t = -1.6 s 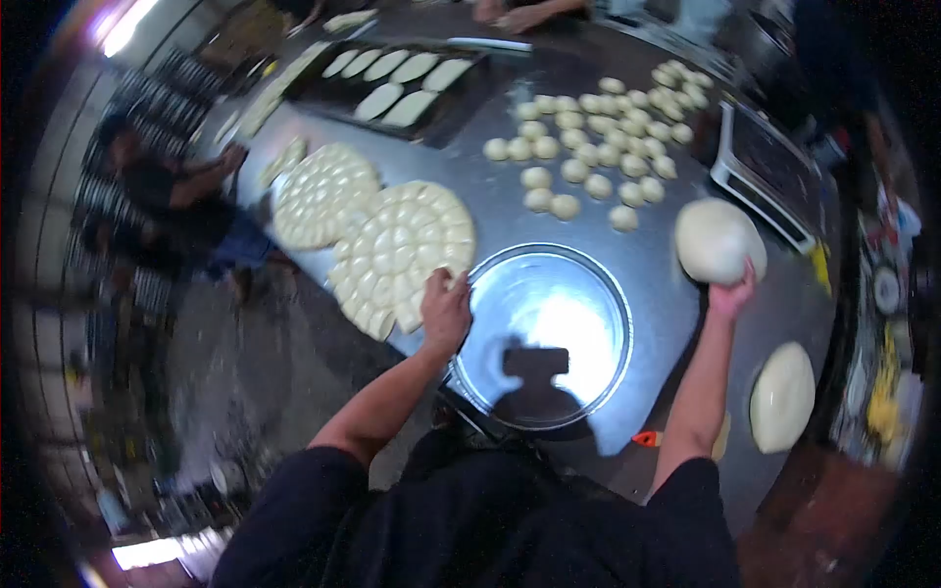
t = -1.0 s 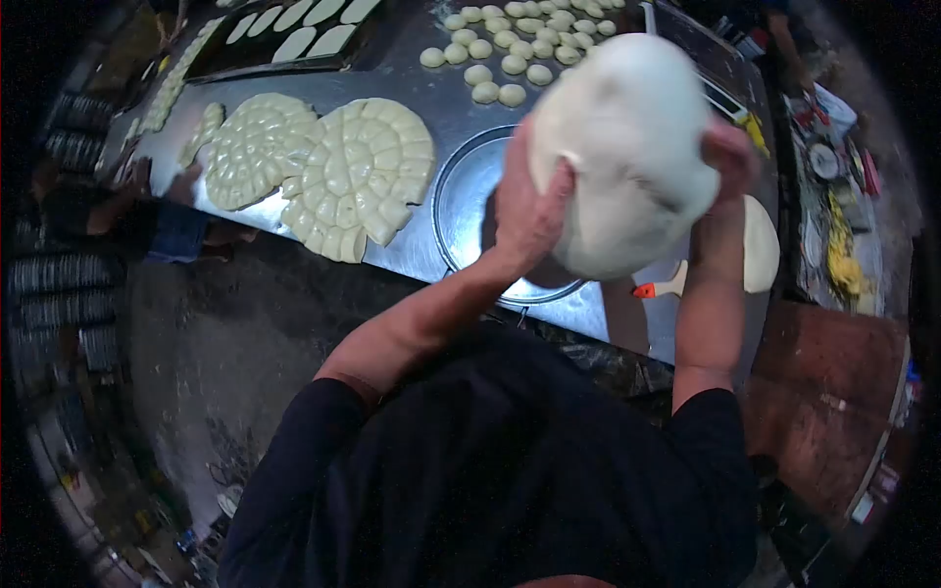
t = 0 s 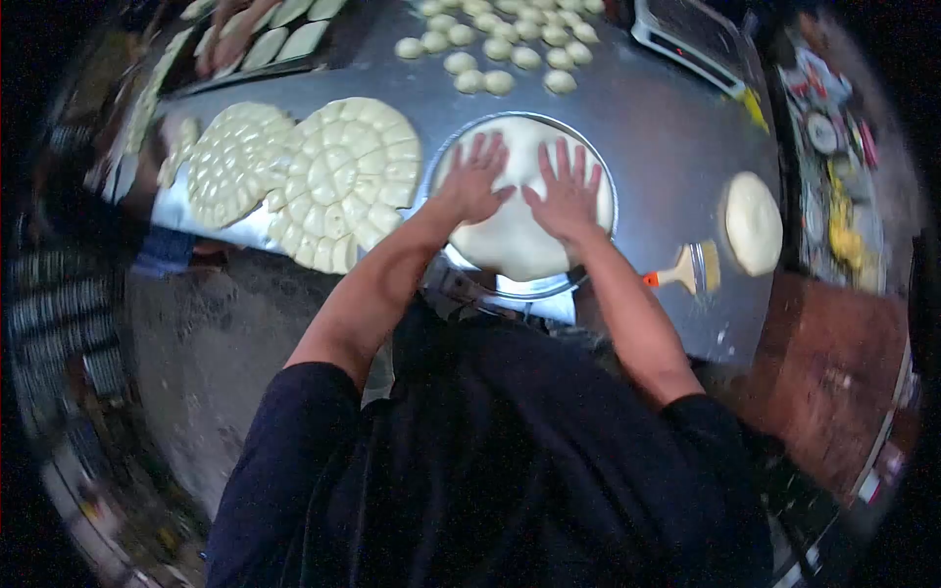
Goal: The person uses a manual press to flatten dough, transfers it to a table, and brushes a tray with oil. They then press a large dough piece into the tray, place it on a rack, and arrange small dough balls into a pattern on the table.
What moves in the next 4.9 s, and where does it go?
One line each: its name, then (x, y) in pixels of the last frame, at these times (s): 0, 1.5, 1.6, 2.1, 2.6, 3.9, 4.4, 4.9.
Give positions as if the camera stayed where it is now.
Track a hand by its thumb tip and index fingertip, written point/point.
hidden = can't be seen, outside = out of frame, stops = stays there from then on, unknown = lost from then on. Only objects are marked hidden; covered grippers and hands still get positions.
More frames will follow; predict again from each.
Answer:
large round dough: (520, 198) (520, 192) (520, 192) (521, 200) (526, 203) (506, 368) (561, 471) hidden
round metal pan: (522, 204) (522, 204) (522, 204) (522, 204) (522, 204) (507, 380) (560, 481) hidden
left hand: (512, 184)/(505, 144) (504, 178)/(495, 145) (515, 206)/(507, 168) (520, 247)/(507, 202) (487, 194)/(482, 152) (460, 324)/(459, 314) (563, 435)/(551, 423) (485, 382)/(482, 368)
right hand: (527, 190)/(545, 146) (535, 193)/(547, 156) (526, 176)/(526, 143) (508, 190)/(499, 155) (512, 207)/(517, 168) (536, 418)/(539, 428) (553, 513)/(547, 509) (590, 467)/(585, 467)

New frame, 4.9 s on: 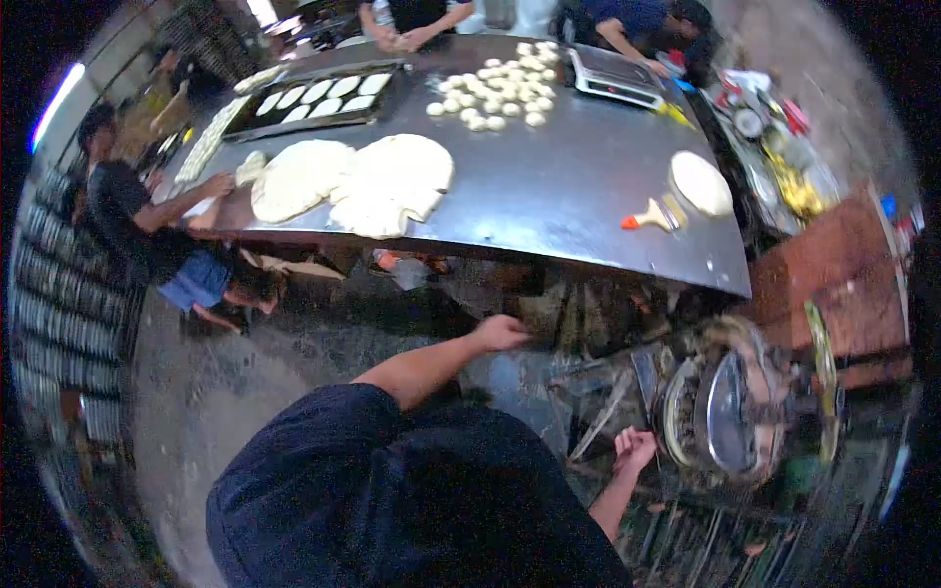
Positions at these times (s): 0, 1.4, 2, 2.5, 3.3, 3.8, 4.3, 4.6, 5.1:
pastry brush with orange-tipped handle: (656, 216) (617, 115) (702, 136) (687, 162) stops
small dough ball: hidden hidden hidden (484, 221) (545, 217) (614, 276) (575, 258) (594, 247) (552, 260)
small dough ball: hidden hidden hidden (394, 249) (511, 224) (434, 251) (467, 257) (436, 242) (467, 261)
left hand: (526, 340)/(520, 336) (407, 344)/(409, 347) (410, 315)/(411, 323) (401, 221)/(399, 234) (484, 153)/(490, 170) (468, 212)/(455, 216) (495, 219)/(489, 219) (470, 212)/(465, 208) (492, 222)/(486, 214)
right hand: (649, 433)/(644, 433) (608, 110)/(612, 109) (692, 140)/(691, 132) (473, 178)/(487, 191) (515, 168)/(524, 159) (609, 231)/(612, 225) (572, 214)/(576, 213) (585, 206)/(589, 205) (544, 216)/(549, 212)

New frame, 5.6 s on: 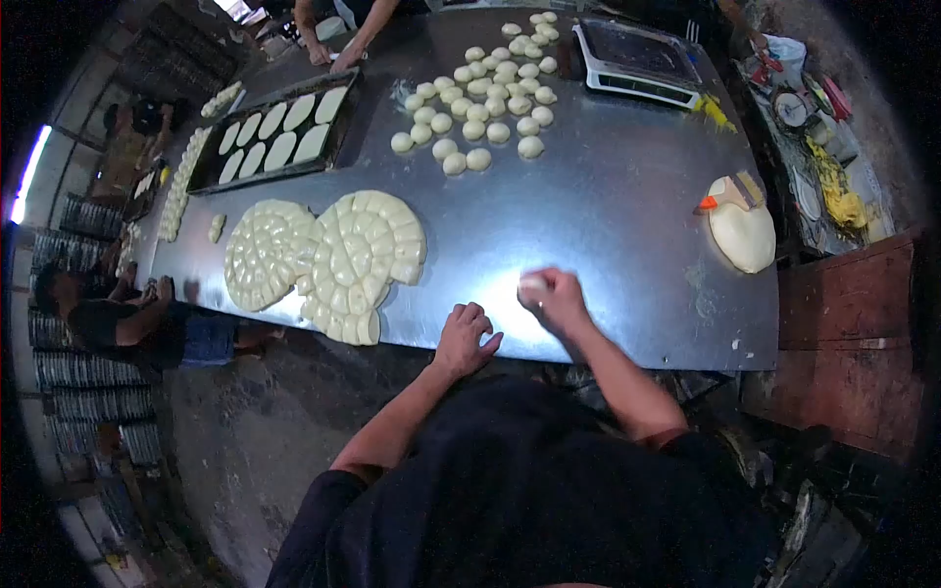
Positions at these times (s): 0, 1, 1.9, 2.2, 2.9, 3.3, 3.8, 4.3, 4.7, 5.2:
black baking tray with flat dough ovals: (276, 135) (276, 135) (276, 135) (276, 135) (276, 135) (276, 135) (276, 135) (276, 135) (276, 135) (258, 146)
small dough ball: (531, 291) (570, 134) stops
small dough ball: (473, 332) (537, 178) stops
small dough ball: hidden hidden (548, 277) (596, 326) (598, 295) (572, 320) (514, 195) stops
small dough ball: hidden (348, 321) (494, 276) (442, 329) (426, 309) (454, 337) (412, 332) (380, 165) hidden hidden
left hand: (488, 340)/(483, 329) (363, 309)/(362, 301) (483, 238)/(483, 270) (467, 308)/(447, 304) (452, 301)/(446, 296) (465, 327)/(462, 320) (426, 336)/(400, 307) (274, 413)/(267, 404) (302, 442)/(302, 441) (293, 442)/(297, 443)
right hand: (526, 289)/(531, 276) (473, 205)/(488, 210) (547, 280)/(533, 266) (582, 315)/(585, 311) (566, 275)/(572, 278) (552, 306)/(555, 303) (443, 296)/(432, 263) (376, 171)/(389, 149) (260, 210)/(268, 203) (259, 165)/(269, 168)

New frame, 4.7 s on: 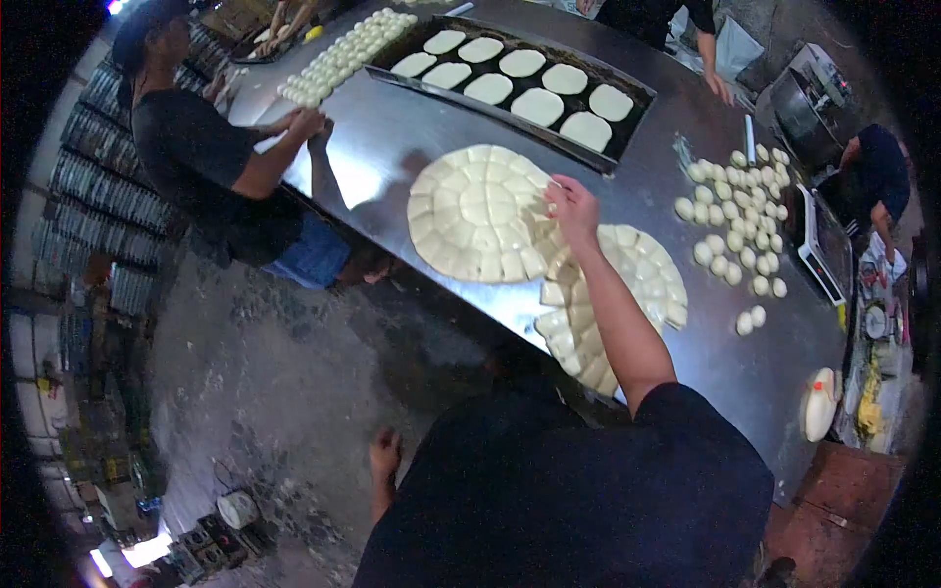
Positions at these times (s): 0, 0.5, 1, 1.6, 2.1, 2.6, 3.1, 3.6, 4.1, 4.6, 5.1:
black baking tray with flat dough ovals: (515, 88) (508, 88) (515, 121) (542, 327) (425, 361) (373, 276) (369, 266) (303, 478) (283, 510) (299, 531) (291, 569)
left hand: (398, 436)/(393, 433) (383, 431)/(382, 431) (309, 276)/(316, 274) (411, 137)/(428, 139) (532, 138)/(556, 154) (585, 184)/(598, 211) (585, 227)/(589, 266) (499, 487)/(508, 509) (455, 579)/outside (470, 571)/(493, 585) outside
right hand: (552, 184)/(554, 178) (504, 106)/(506, 115) (569, 168)/(569, 174) (427, 421)/(423, 422) (294, 336)/(297, 329) (295, 213)/(301, 227) (301, 187)/(302, 197) (220, 385)/(224, 388) (233, 422)/(232, 414) (245, 468)/(248, 467) (237, 517)/(234, 512)

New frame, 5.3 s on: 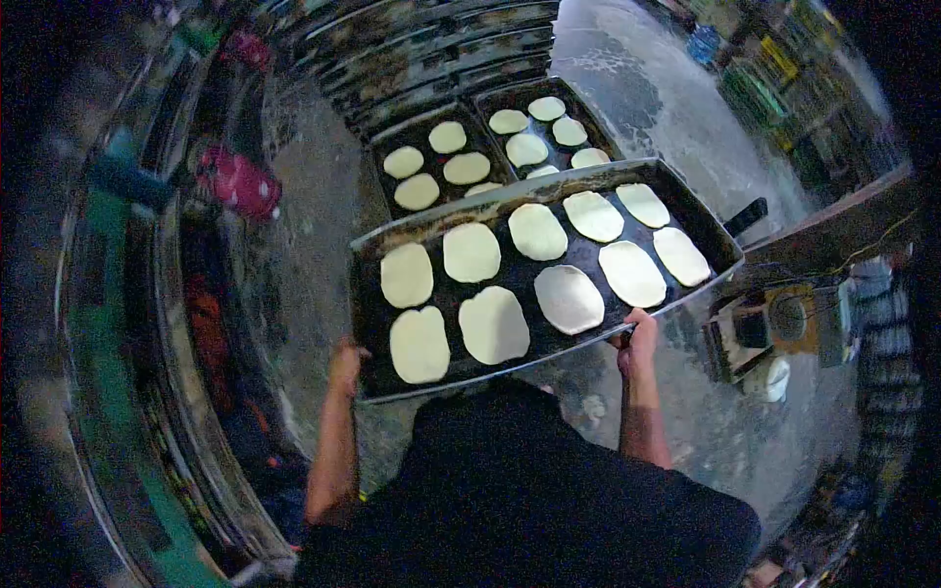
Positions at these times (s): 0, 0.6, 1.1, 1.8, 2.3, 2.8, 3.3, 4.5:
black baking tray with flat dough ovals: (538, 269) (541, 271) (592, 324) (543, 285) (570, 287) (570, 287) (570, 287) hidden
left hand: (362, 354)/(362, 346) (408, 380)/(401, 364) (462, 437)/(455, 423) (422, 419)/(399, 402) (442, 505)/(433, 492) (481, 553)/(476, 544) (585, 568)/(576, 563) (808, 545)/(806, 544)
right hand: (629, 315)/(633, 320) (635, 300)/(634, 299) (637, 410)/(641, 395) (596, 369)/(602, 357) (651, 483)/(663, 460) (678, 562)/(683, 557) outside outside

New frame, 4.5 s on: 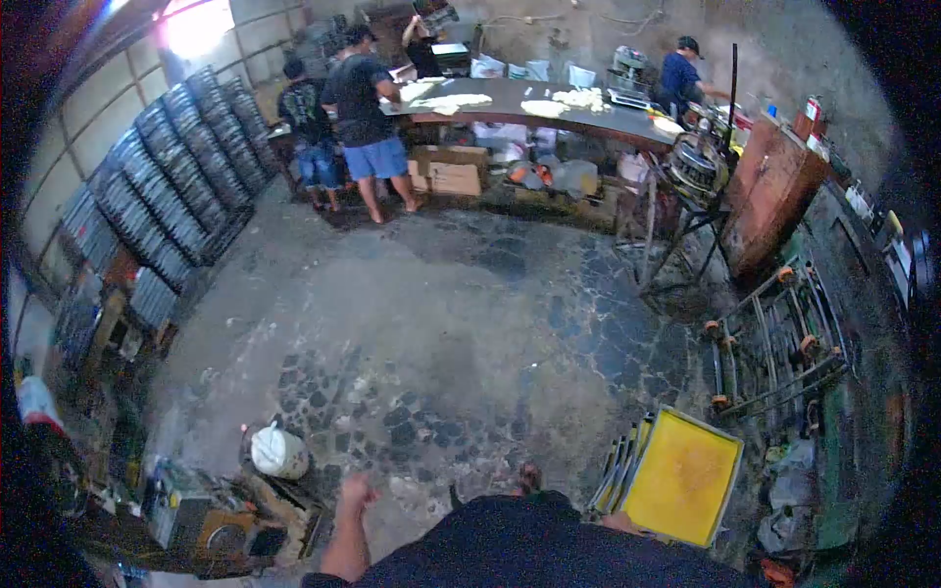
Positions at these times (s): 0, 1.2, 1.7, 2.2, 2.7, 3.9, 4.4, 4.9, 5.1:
small dough ball: hidden hidden hidden hidden (550, 111) (606, 114) (613, 112) (615, 120) (602, 115)
small dough ball: hidden hidden hidden hidden (545, 102) (585, 116) (572, 113) (576, 116) (579, 115)
left hand: (370, 475)/(373, 480) (498, 183)/(498, 190) (495, 228)/(496, 232) (505, 137)/(505, 142) (546, 102)/(545, 100) (594, 116)/(590, 115) (579, 114)/(577, 114) stops
right hand: (596, 528)/(603, 523) (620, 308)/(623, 317) (599, 184)/(602, 190) (562, 118)/(566, 117) (552, 113)/(552, 108) (602, 114)/(602, 111) (609, 111)/(609, 110) (610, 119)/(611, 118) (597, 114)/(599, 113)

